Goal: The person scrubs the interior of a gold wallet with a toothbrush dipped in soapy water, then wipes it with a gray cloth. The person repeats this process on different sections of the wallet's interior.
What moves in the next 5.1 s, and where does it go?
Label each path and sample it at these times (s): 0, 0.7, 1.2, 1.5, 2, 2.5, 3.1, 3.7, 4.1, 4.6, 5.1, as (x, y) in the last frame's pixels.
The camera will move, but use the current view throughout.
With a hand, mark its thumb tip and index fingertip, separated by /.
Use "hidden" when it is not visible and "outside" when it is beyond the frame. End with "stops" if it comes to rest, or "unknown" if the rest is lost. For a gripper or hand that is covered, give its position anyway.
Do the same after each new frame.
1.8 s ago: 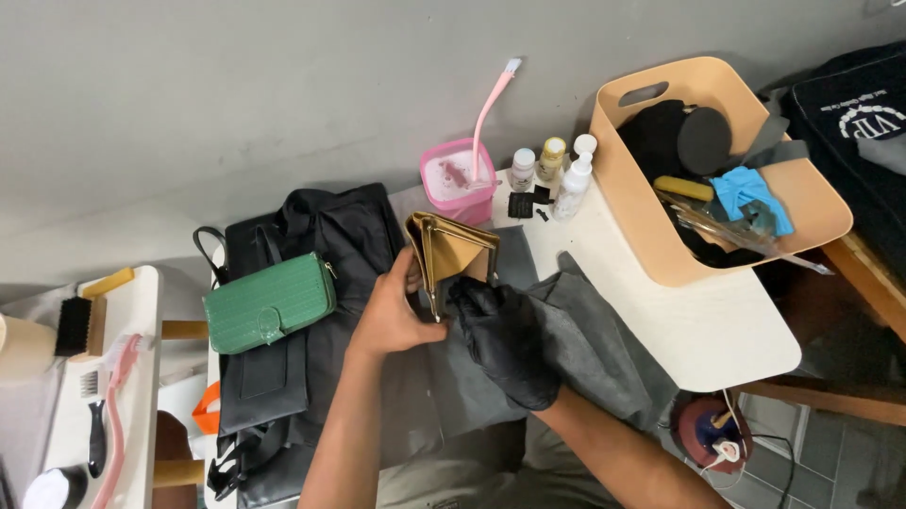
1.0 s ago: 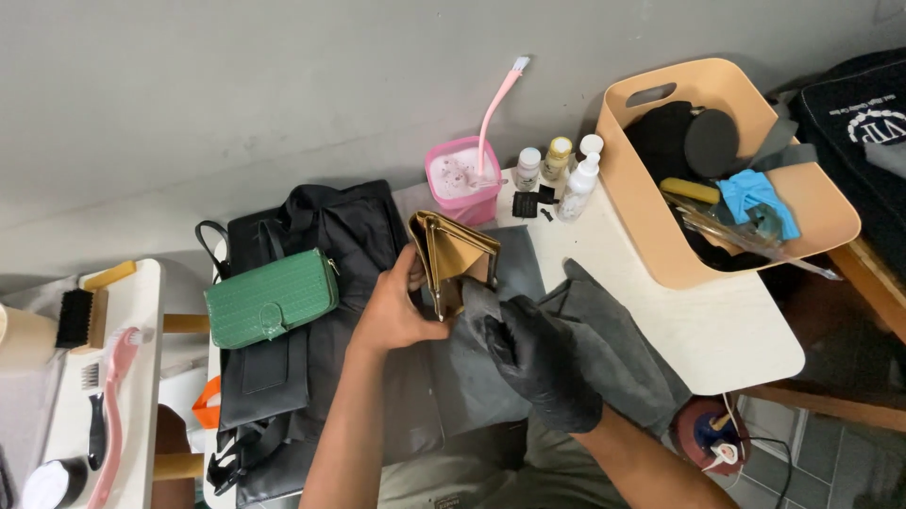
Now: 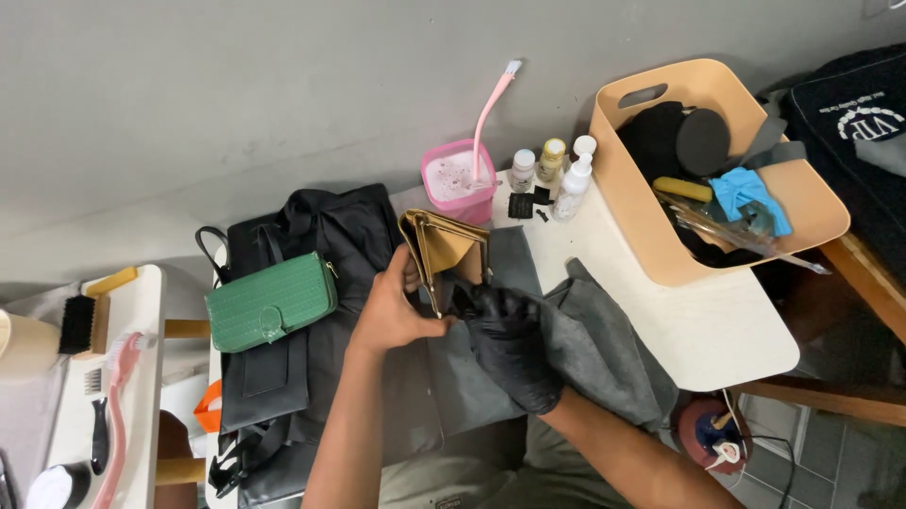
gold wallet: (443, 254) (429, 249) (447, 257) (433, 251) (433, 257) (419, 255) (445, 261) (439, 251) (436, 252) (454, 254) (453, 255)
gray cloth: (595, 339) (562, 340) (584, 335) (571, 337) (575, 334) (562, 329) (548, 338) (549, 334) (550, 332) (554, 330) (550, 323)
left hand: (456, 323)/(432, 253) (461, 323)/(433, 248) (467, 333)/(437, 243) (460, 323)/(429, 237) (445, 324)/(426, 257) (449, 323)/(426, 260) (466, 331)/(431, 244) (473, 327)/(419, 233) (467, 329)/(421, 236) (464, 358)/(411, 252) (488, 493)/(414, 416)
right hand: (473, 321)/(460, 299) (440, 306)/(441, 287) (453, 306)/(459, 300) (426, 292)/(439, 257) (431, 338)/(431, 282) (446, 328)/(426, 299) (525, 317)/(524, 289) (431, 350)/(449, 312) (461, 331)/(476, 297) (440, 315)/(446, 286) (439, 305)/(443, 285)

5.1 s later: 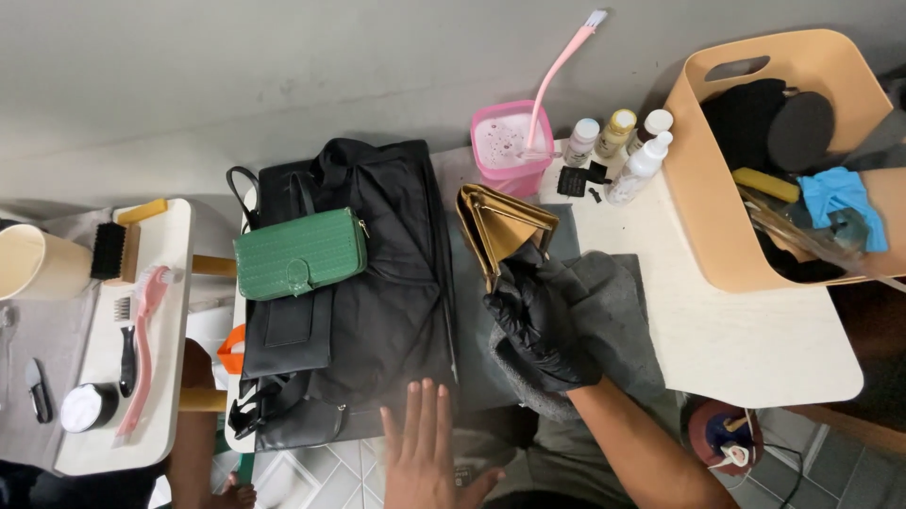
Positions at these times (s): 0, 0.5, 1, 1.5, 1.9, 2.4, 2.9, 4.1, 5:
gold wallet: (504, 230) (509, 230) (509, 224) (486, 235) (505, 235) (501, 239) (498, 255) (486, 244) (485, 236)
gray cloth: (602, 318) (605, 319) (604, 320) (607, 317) (606, 322) (556, 312) (624, 312) (638, 325) (638, 325)
clear toothbrush: (528, 156) (528, 156) (528, 156) (528, 156) (528, 156) (528, 156) (528, 156) hidden (557, 153)
left hand: (504, 474)/(442, 391) (483, 477)/(469, 419) (533, 269)/(521, 186) (489, 278)/(493, 191) (513, 283)/(518, 191) (501, 278)/(509, 194) (493, 281)/(496, 189) (519, 275)/(473, 212) (510, 267)/(476, 224)
right hand: (482, 283)/(487, 261) (504, 286)/(505, 275) (554, 271)/(552, 263) (509, 255)/(508, 250) (514, 259)/(511, 257) (568, 274)/(556, 265) (592, 311)/(608, 296) (530, 164)/(545, 123) (586, 182)/(577, 170)

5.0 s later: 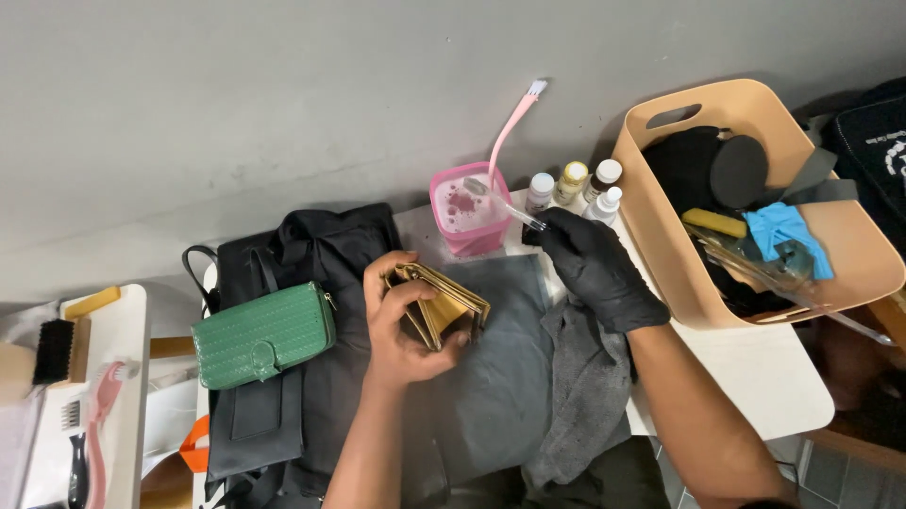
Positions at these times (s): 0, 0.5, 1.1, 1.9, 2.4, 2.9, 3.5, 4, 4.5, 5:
clear toothbrush: (507, 208) (517, 209) (482, 338) (465, 358) (449, 320) (461, 355) (454, 325) (463, 340) (494, 343) (502, 334)
left hand: (470, 330)/(431, 292) (475, 318)/(427, 292) (464, 325)/(418, 291) (466, 330)/(409, 296) (465, 332)/(407, 301) (468, 334)/(403, 303) (468, 340)/(412, 305) (466, 343)/(407, 300) (480, 332)/(411, 283) (482, 327)/(434, 263)
right hand: (537, 233)/(529, 221) (538, 236)/(530, 228) (532, 381)/(522, 341) (499, 408)/(487, 356) (488, 364)/(477, 328) (501, 398)/(486, 356) (500, 368)/(489, 336) (508, 374)/(492, 350) (538, 378)/(521, 354) (546, 371)/(533, 345)

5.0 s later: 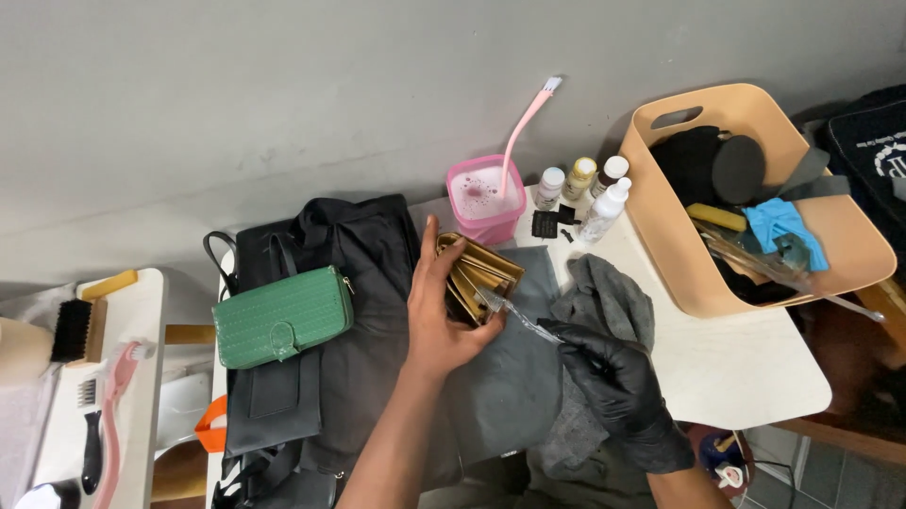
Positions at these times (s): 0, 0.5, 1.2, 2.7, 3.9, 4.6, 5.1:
gold wallet: (478, 277) (477, 280) (470, 283) (475, 275) (473, 278) (448, 292) (463, 270)
gray cloth: (602, 318) (602, 318) (602, 318) (602, 318) (596, 375) (546, 342) (557, 352)
clear toothbrush: (520, 315) (499, 312) (502, 315) (503, 207) (500, 196) stops
left hand: (501, 306)/(458, 243) (504, 318)/(448, 240) (495, 316)/(449, 238) (488, 314)/(428, 217) (489, 311)/(436, 222) (489, 311)/(444, 237) (497, 312)/(435, 221)
right hand: (561, 352)/(548, 327) (540, 350)/(524, 321) (533, 349)/(524, 314) (535, 241)/(528, 207) (608, 293)/(612, 260) (474, 305)/(472, 249) (571, 298)/(544, 287)

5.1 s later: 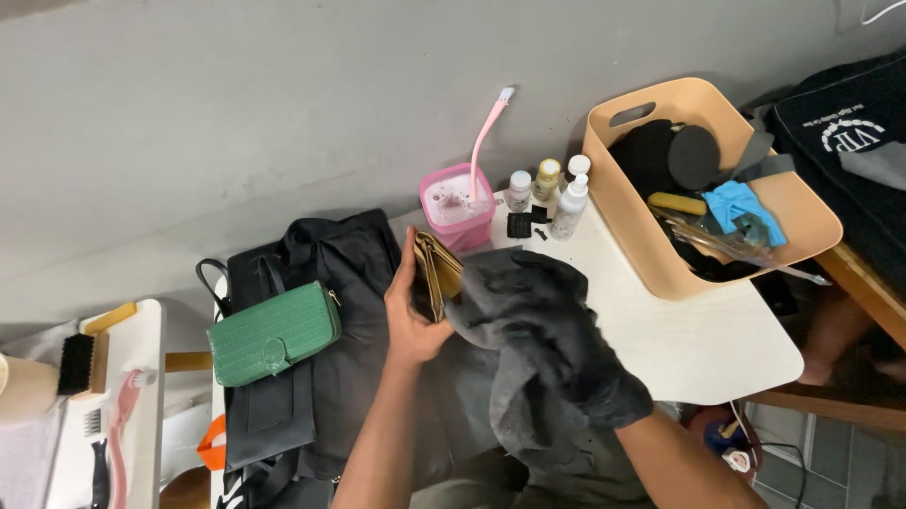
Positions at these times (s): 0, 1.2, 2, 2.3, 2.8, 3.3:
gold wallet: (435, 273) (397, 291) (464, 274) (451, 305) (464, 289) (475, 290)
gray cloth: (521, 339) (579, 362) (566, 374) stops
left hand: (470, 309)/(405, 229) (347, 263)/(393, 249) (430, 283)/(376, 233) (457, 301)/(429, 296) (441, 286)/(431, 290) (447, 297)/(442, 285)
right hand: (530, 288)/(507, 280) (581, 274)/(578, 228) (498, 272)/(486, 248) (447, 294)/(454, 281) (465, 200)/(474, 189) (476, 205)/(486, 199)

